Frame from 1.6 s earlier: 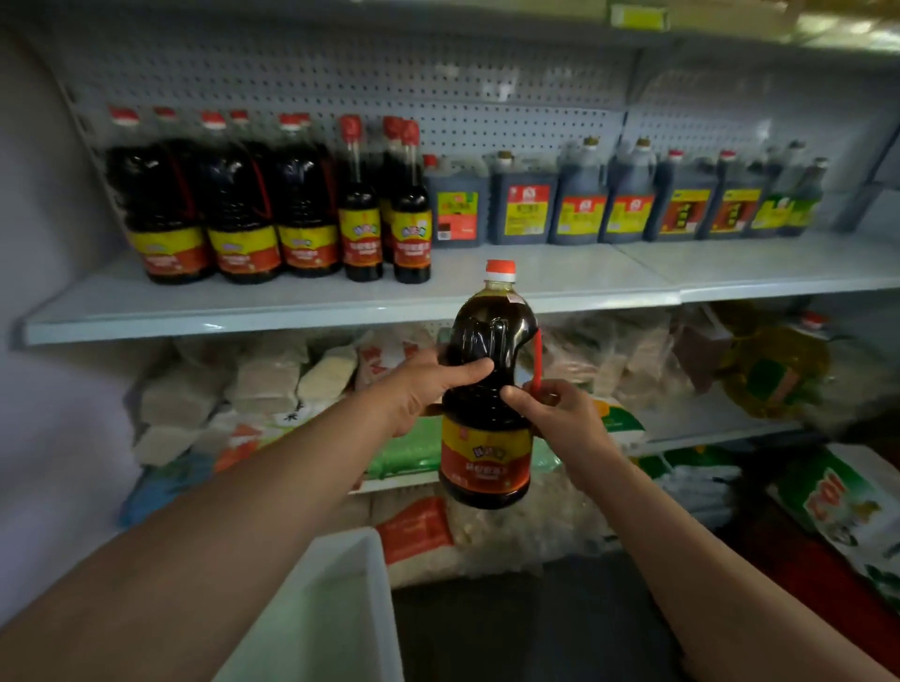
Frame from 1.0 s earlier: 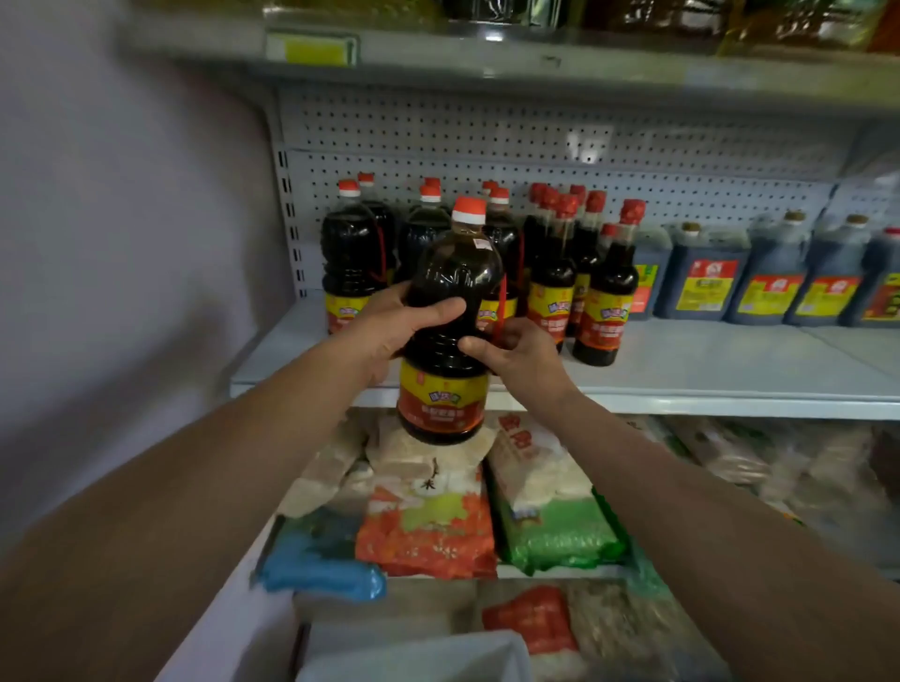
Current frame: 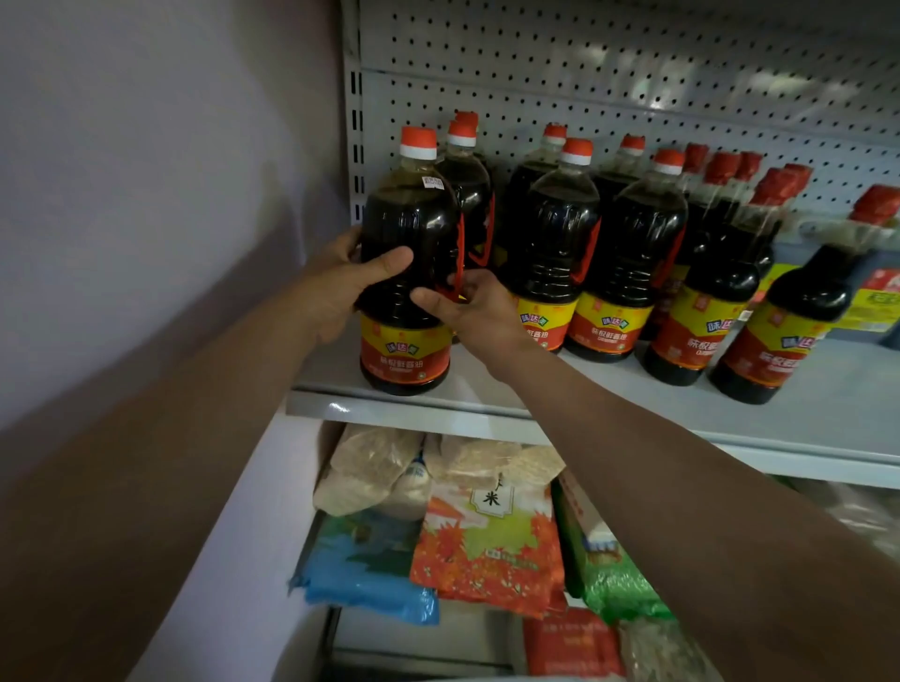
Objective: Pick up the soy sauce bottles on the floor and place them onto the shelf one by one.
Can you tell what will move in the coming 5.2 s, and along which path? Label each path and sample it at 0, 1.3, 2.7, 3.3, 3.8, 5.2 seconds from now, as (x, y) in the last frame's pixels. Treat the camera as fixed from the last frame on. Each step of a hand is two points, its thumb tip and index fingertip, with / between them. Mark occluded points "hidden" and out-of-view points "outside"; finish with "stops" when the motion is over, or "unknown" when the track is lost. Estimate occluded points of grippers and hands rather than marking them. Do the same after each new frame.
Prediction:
large dark soy sauce bottle with red cap and handle: (409, 270) (365, 274) stops
left hand: (417, 251)/(397, 226) outside outside outside outside outside
right hand: (412, 292)/(441, 284) outside outside outside outside outside

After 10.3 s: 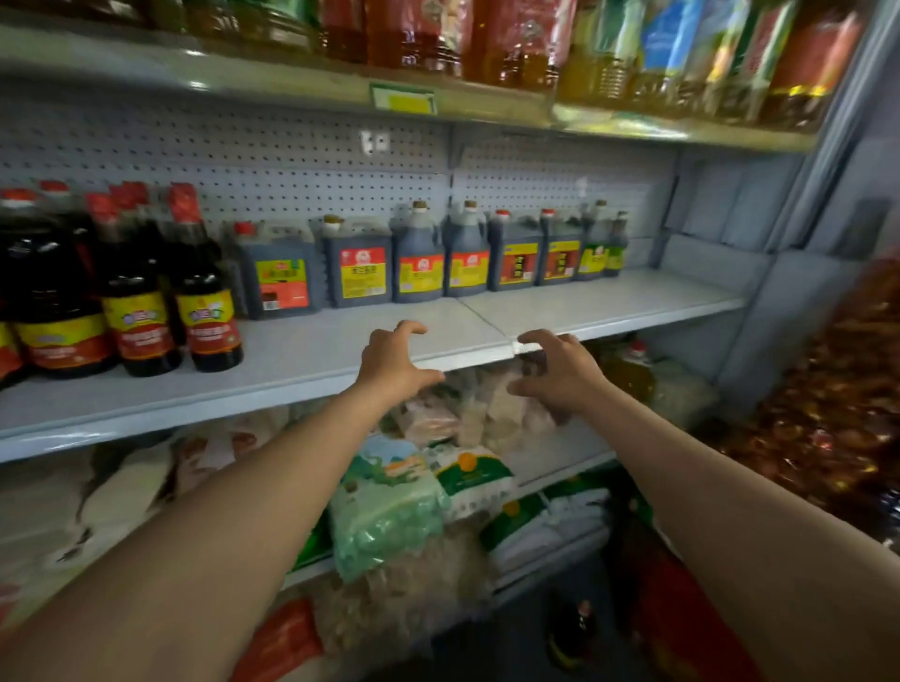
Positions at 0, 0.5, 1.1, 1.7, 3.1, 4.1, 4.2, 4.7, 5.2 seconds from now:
large dark soy sauce bottle with red cap and handle: (572, 633) (572, 633) (572, 633) (572, 633) (572, 639) (564, 539) (566, 530) (515, 457) (227, 381)
left hand: (445, 374)/(423, 331) (599, 413)/(583, 369) (601, 482)/(592, 459) (574, 599)/(555, 592) (576, 619)/(576, 619) (573, 527)/(570, 521) (579, 521)/(574, 511) (535, 434)/(521, 428) (238, 341)/(226, 334)
right hand: (505, 390)/(520, 344) (654, 434)/(670, 394) (635, 513)/(663, 507) (595, 650)/(605, 660) (582, 631)/(581, 638) (592, 505)/(579, 537) (596, 505)/(581, 520) (519, 537)/(524, 481) (229, 466)/(254, 425)

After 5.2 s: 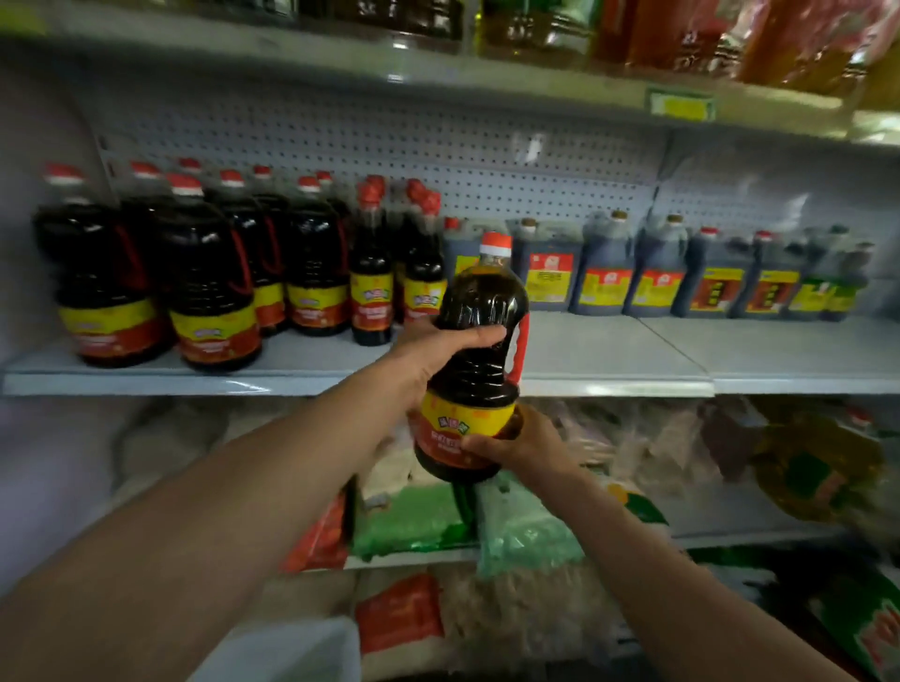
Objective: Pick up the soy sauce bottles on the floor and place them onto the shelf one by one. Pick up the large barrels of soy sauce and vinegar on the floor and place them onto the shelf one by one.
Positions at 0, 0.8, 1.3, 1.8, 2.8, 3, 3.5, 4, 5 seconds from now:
large dark soy sauce bottle with red cap and handle: (474, 368) (301, 291) (303, 279) (312, 295) stops
left hand: (504, 335)/(482, 325) (303, 270)/(291, 253) (303, 263)/(288, 246) (297, 265)/(265, 265) outside outside outside outside outside
right hand: (460, 447)/(478, 413) (291, 347)/(321, 313) (297, 341)/(323, 311) (363, 346)/(389, 323) outside outside outside outside outside

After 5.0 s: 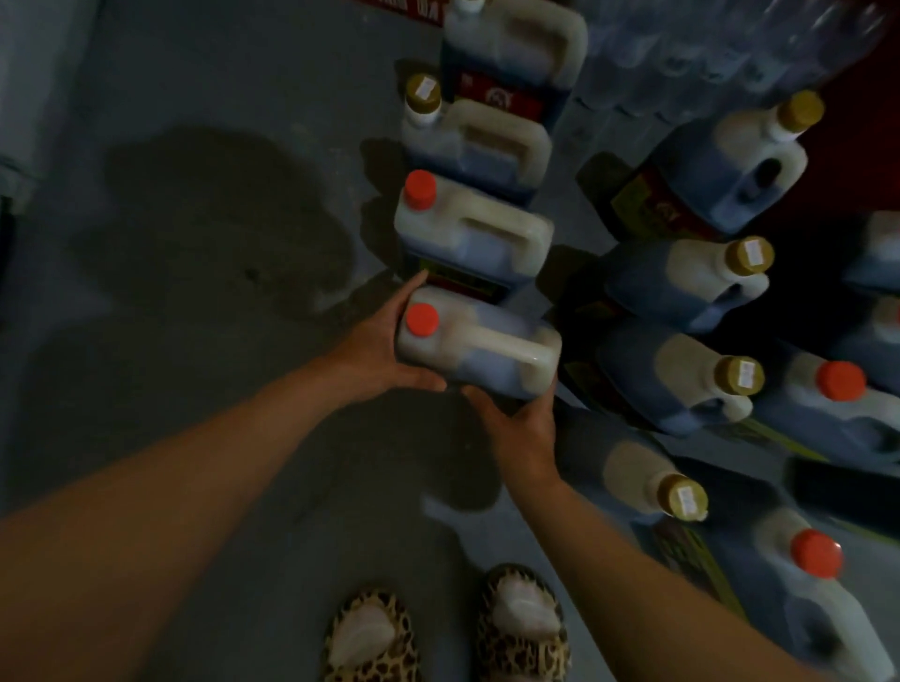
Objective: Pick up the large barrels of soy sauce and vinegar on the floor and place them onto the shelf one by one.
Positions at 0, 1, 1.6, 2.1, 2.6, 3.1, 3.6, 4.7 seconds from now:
rectangular soy sauce jug with red cap: (478, 342) (229, 555) hidden hidden hidden hidden hidden hidden
left hand: (438, 388)/(418, 277) (178, 596)/(151, 458) unknown
right hand: (466, 385)/(533, 350) (254, 594)/(327, 489) unknown

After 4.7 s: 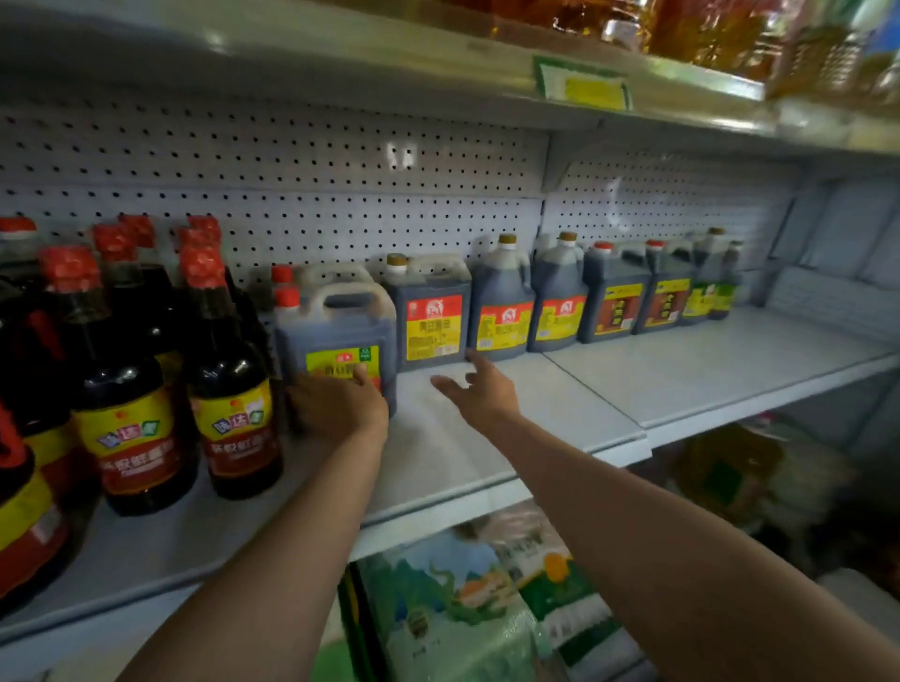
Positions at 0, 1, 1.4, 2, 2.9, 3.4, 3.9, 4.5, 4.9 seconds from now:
left hand: (355, 365)/(293, 375) outside outside outside outside outside outside outside outside
right hand: (431, 377)/(466, 354) outside outside outside outside outside outside outside outside

